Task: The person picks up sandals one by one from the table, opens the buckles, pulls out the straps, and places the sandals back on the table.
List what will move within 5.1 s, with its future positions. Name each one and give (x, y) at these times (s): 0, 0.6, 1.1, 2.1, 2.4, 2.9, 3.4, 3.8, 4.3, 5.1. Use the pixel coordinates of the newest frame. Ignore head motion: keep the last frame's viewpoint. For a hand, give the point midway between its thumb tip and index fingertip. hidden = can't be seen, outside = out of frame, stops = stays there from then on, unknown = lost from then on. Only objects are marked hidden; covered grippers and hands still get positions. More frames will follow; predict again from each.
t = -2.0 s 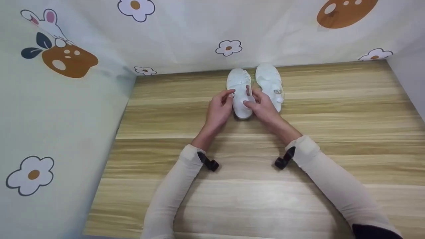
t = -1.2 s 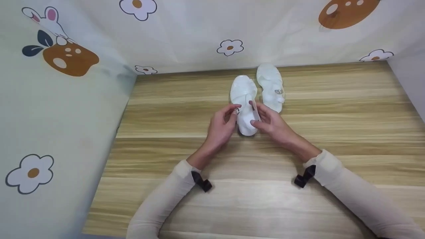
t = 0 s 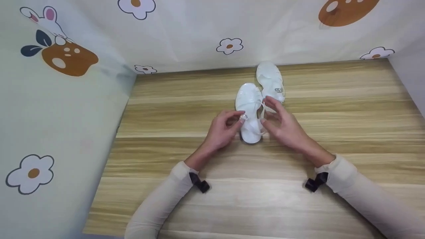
right hand: (260, 111) (244, 121) (246, 120) (245, 121) (245, 122) (246, 121) (247, 120) (247, 119) (247, 116) (248, 121)

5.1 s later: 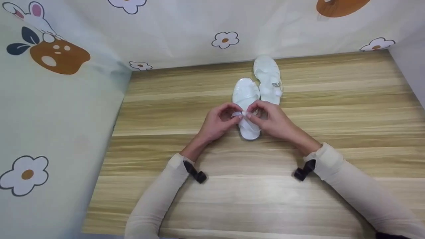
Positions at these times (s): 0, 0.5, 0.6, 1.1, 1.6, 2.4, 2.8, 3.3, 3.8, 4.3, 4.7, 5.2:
white sandal: (247, 108) (247, 108) (247, 108) (247, 108) (247, 109) (248, 109) (248, 109) (248, 109) (247, 109) (247, 109) (245, 101) (241, 90)
left hand: (239, 115) (237, 114) (237, 114) (239, 115) (238, 114) (235, 112) (235, 113) (236, 115) (235, 115) (236, 116) (234, 109) (231, 97)
right hand: (244, 117) (247, 115) (246, 115) (245, 113) (249, 108) (256, 112) (262, 114) (261, 110) (255, 112) (250, 114) (248, 106) (242, 94)

